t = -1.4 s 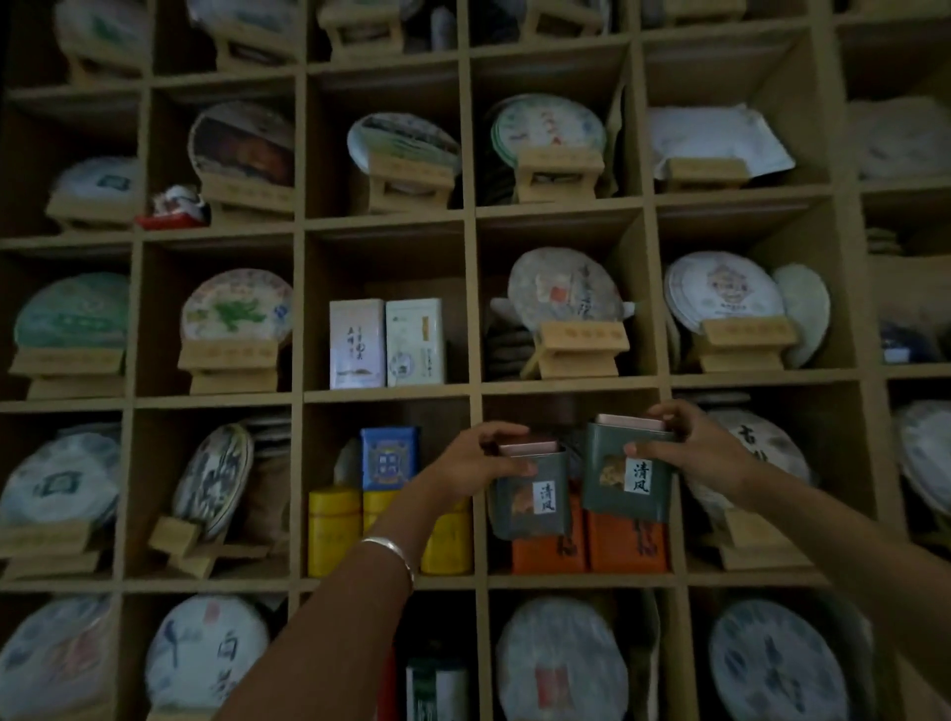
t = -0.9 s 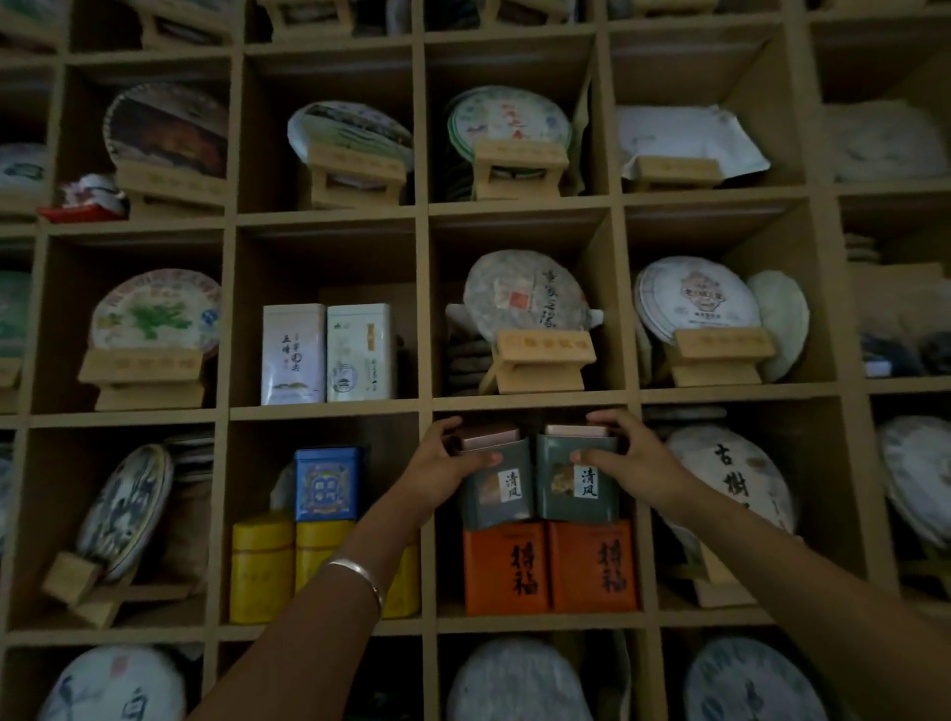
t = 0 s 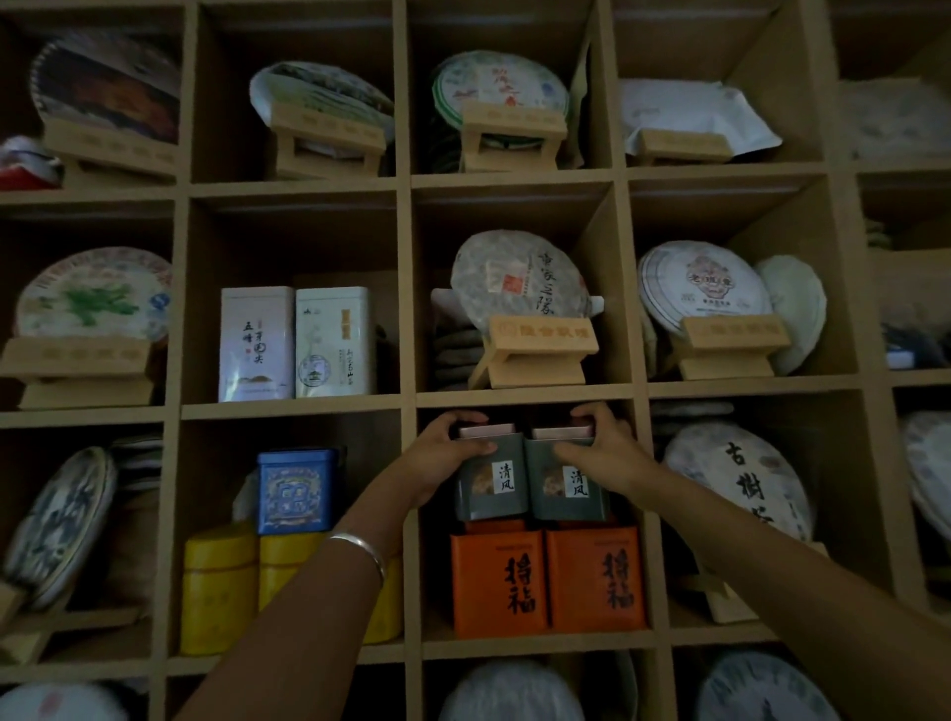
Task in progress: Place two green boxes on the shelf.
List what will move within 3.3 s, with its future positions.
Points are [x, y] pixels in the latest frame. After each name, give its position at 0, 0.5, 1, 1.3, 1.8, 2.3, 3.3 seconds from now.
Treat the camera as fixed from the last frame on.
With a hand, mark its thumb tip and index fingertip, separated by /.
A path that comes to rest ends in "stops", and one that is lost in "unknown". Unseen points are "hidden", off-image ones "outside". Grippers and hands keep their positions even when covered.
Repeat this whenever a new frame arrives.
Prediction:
left hand: [495, 445]/[487, 419] [505, 452]/[500, 428] [495, 450]/[499, 422] [492, 450]/[496, 422] [493, 451]/[495, 422] [496, 449]/[498, 420] [488, 525]/[488, 481]
right hand: [550, 447]/[572, 412] [553, 446]/[574, 422] [563, 463]/[563, 424] [561, 462]/[561, 418] [565, 464]/[561, 426] [571, 459]/[559, 416] [543, 534]/[539, 466]

